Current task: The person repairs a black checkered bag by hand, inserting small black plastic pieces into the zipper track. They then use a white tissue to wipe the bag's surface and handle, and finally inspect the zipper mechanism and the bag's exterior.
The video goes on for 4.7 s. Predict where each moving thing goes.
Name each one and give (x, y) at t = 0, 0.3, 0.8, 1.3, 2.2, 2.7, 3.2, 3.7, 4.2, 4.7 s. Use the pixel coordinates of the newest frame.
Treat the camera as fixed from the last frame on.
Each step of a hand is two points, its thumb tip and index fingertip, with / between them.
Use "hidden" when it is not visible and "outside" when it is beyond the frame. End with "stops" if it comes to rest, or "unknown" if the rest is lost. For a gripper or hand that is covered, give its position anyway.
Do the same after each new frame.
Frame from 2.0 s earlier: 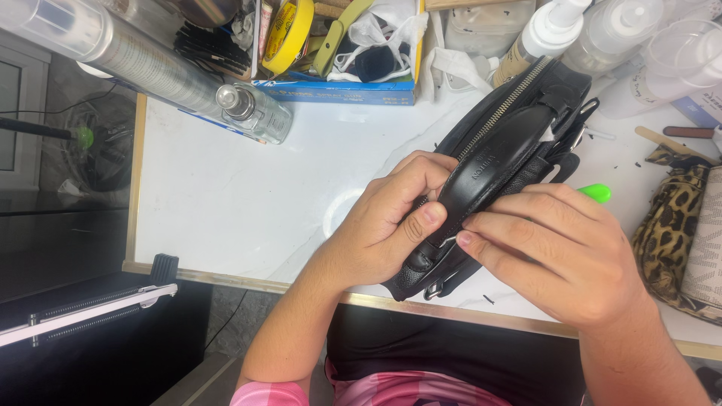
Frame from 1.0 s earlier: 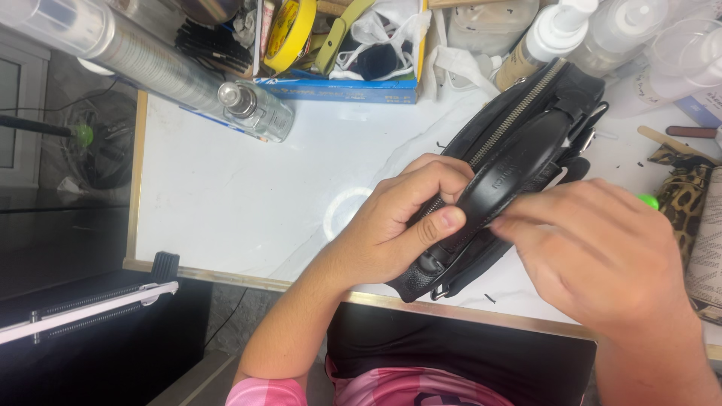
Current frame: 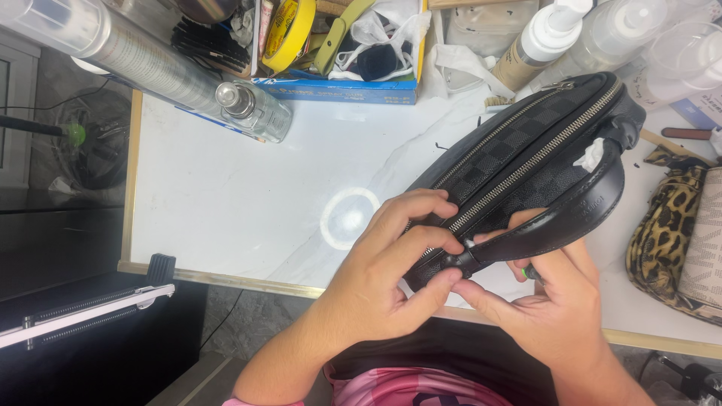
black checkered bag: (528, 171) (519, 171) (519, 181) (513, 176) (516, 174) (499, 181) (501, 173) (502, 173) (496, 165) (491, 185)
green-handled tool: (529, 272) (534, 270) (542, 268) (527, 269) hidden hidden (526, 220) (585, 210) (566, 198) (573, 211)
left hand: (456, 281)/(452, 247) (470, 273)/(442, 239) (460, 278)/(421, 252) (453, 275)/(406, 248) (454, 263)/(411, 237) (428, 243)/(412, 194) (425, 243)/(412, 194) (428, 249)/(413, 195) (426, 244)/(413, 193) (432, 257)/(399, 209)
right hand: (456, 284)/(485, 240) (479, 272)/(476, 226) (472, 279)/(456, 229) (469, 270)/(476, 261) (460, 254)/(455, 243) (511, 266)/(525, 236) (485, 226)/(469, 207) (467, 239)/(453, 213) (456, 234)/(438, 212) (515, 220)/(514, 204)

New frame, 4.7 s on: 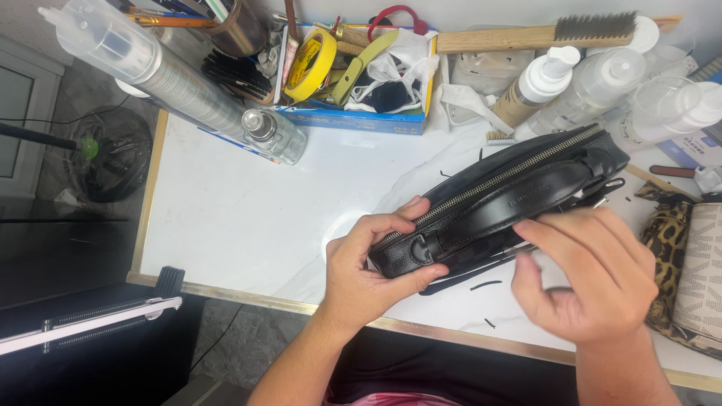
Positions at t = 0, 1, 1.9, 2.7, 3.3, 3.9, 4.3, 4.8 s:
black checkered bag: (496, 205) (492, 203) (485, 219) (497, 208) (476, 227) (448, 227) (444, 229) (442, 231)
green-handled tool: (570, 230) (581, 251) hidden (550, 246) (587, 246) (620, 251) (610, 249) (597, 247)
left hand: (442, 269)/(413, 224) (443, 269)/(416, 227) (416, 248)/(381, 220) (485, 318)/(450, 321) (402, 287)/(376, 254) (359, 208)/(346, 193) stops
right hand: (518, 238)/(518, 222) (535, 223)/(569, 202) (578, 191)/(594, 154) (627, 173)/(580, 157) (579, 210)/(592, 164) (564, 220)/(580, 203) (551, 206)/(546, 181) (542, 216)/(543, 193)

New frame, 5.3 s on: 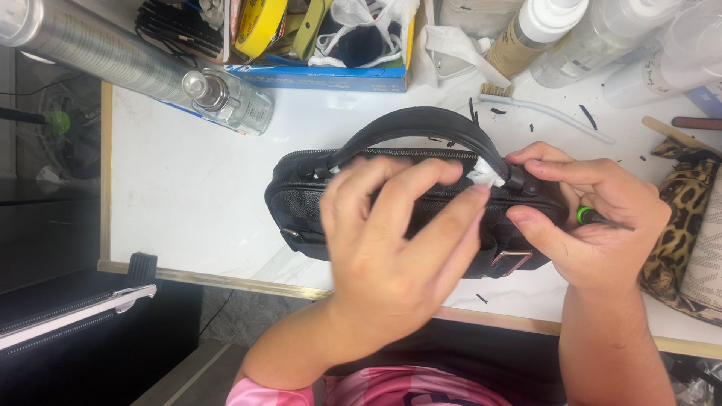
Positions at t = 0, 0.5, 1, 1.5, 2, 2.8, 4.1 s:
black checkered bag: (417, 205) (365, 214) (398, 234) (388, 225) (414, 271) (394, 263) (398, 262)
green-handled tool: (589, 215) (543, 223) (524, 215) (554, 178) (532, 185) hidden (470, 260)
crumpled white tissue wad: (485, 174) (459, 184) (444, 191) (444, 191) (444, 191) (406, 191) (403, 195)
left hand: (470, 217)/(477, 192) (482, 204)/(475, 186) (386, 197)/(365, 167) (337, 301)/(275, 253) (420, 259)/(427, 178) (400, 209)/(423, 183) (409, 205)/(419, 176)
right hand: (510, 207)/(538, 169) (480, 233)/(498, 181) (459, 241)/(489, 196) (469, 212)/(489, 157) (464, 196)/(459, 143) (466, 251)/(460, 214) (439, 223)/(438, 208)

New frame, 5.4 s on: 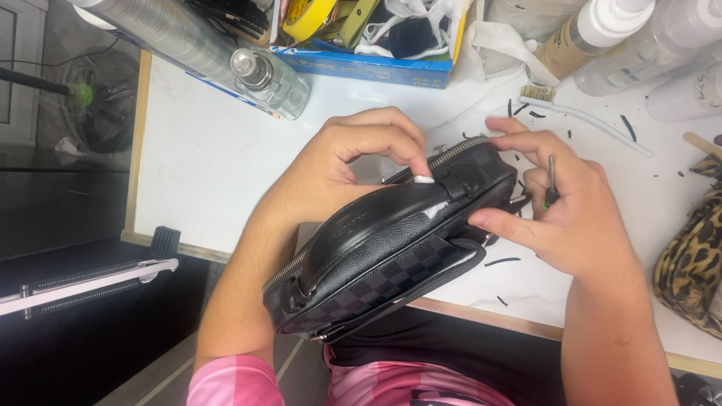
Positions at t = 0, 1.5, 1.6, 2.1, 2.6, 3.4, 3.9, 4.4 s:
black checkered bag: (395, 242) (384, 207) (383, 204) (382, 202) (382, 207) (379, 201) (391, 198) (410, 213)
green-handled tool: (551, 196) (540, 229) (539, 229) (537, 225) (537, 228) (536, 225) (550, 218) (569, 259)
crumpled white tissue wad: (429, 194) hidden hidden hidden hidden hidden (445, 203) (445, 203)
left hand: (413, 198)/(419, 176) (440, 227)/(431, 231) (439, 225)/(431, 223) (435, 228)/(427, 205) (438, 235)/(451, 195) (427, 224)/(425, 211) (302, 218)/(311, 205) (276, 201)/(298, 159)
right hand: (477, 222)/(501, 141) (465, 241)/(512, 184) (466, 240)/(510, 185) (463, 240)/(509, 178) (464, 239)/(506, 181) (463, 239)/(510, 178) (479, 229)/(520, 173) (515, 240)/(542, 211)

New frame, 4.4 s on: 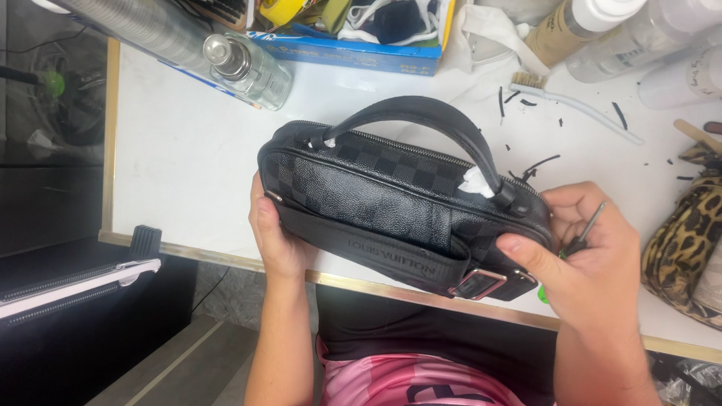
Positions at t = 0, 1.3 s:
green-handled tool: (564, 257) (584, 264)
left hand: (259, 202)/(282, 155) (274, 195)/(304, 150)
right hand: (509, 238)/(536, 208) (546, 248)/(535, 214)

